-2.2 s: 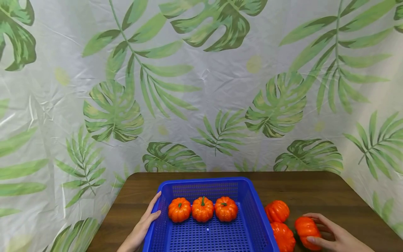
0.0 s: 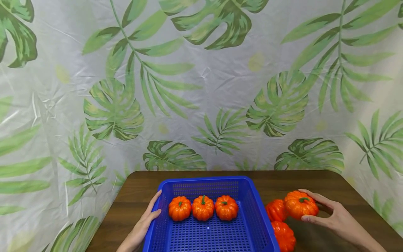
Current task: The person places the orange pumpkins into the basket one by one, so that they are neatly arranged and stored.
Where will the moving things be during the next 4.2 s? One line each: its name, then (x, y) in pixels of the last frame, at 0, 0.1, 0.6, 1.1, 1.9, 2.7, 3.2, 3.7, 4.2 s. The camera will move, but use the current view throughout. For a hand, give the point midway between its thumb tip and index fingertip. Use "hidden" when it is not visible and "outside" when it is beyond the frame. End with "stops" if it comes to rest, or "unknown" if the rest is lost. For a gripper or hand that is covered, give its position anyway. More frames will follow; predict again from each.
orange pumpkin: (300, 205) (292, 201) (253, 191) (222, 194) (194, 204) (182, 237) stops
right hand: (302, 201) (295, 197) (255, 187) (225, 188) (194, 198) (185, 228) (187, 230) (186, 231) (187, 223)

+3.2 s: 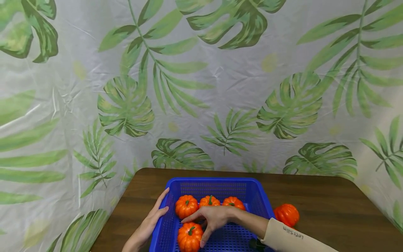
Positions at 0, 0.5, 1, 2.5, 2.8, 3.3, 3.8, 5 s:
orange pumpkin: (286, 215) (286, 215) (286, 215) (286, 215) (289, 213) (289, 213) (301, 215) (306, 214)
right hand: (194, 229) (193, 229) (194, 222) (294, 206) (292, 209) (290, 208) (300, 207) (303, 209)

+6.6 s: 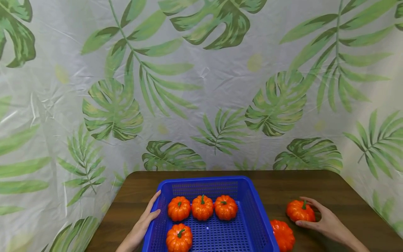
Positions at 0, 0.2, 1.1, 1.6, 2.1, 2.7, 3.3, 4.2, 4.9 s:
orange pumpkin: (300, 213) (300, 213) (284, 194) (267, 193) (242, 208) (218, 230) (214, 239) (211, 239) (208, 240)
right hand: (301, 208) (304, 207) (287, 189) (270, 188) (244, 203) (218, 224) (215, 235) stops

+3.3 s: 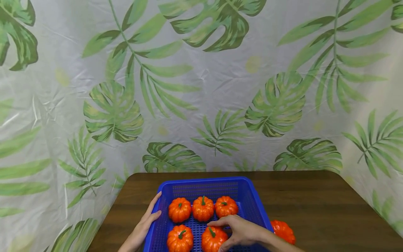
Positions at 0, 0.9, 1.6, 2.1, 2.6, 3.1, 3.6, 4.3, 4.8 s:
orange pumpkin: (283, 233) (283, 233) (283, 233) (283, 233) (283, 233) (283, 233) (283, 233) (284, 233) (293, 235)
right hand: (216, 236) (215, 233) (215, 234) (229, 216) (277, 211) (288, 226) (286, 228) (290, 227) (300, 228)

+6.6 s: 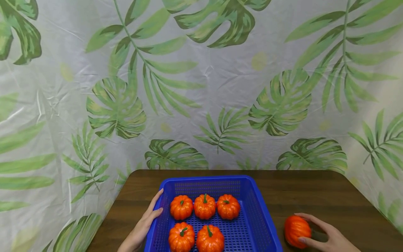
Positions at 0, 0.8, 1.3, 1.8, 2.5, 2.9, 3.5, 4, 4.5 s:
orange pumpkin: (297, 232) (298, 231) (298, 229) (298, 231) (293, 213) (285, 204) (262, 205) (247, 212) (239, 224)
right hand: (299, 222) (298, 221) (299, 222) (300, 224) (296, 209) (289, 200) (266, 199) (251, 206) (241, 216)

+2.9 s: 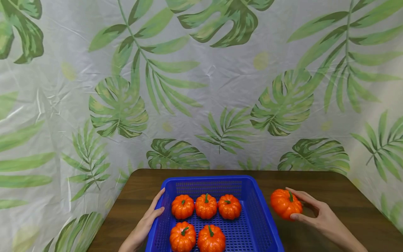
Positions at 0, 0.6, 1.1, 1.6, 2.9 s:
orange pumpkin: (286, 204) (264, 205) (249, 212) (241, 224) (235, 231)
right hand: (291, 200) (267, 199) (253, 206) (243, 216) (236, 230)

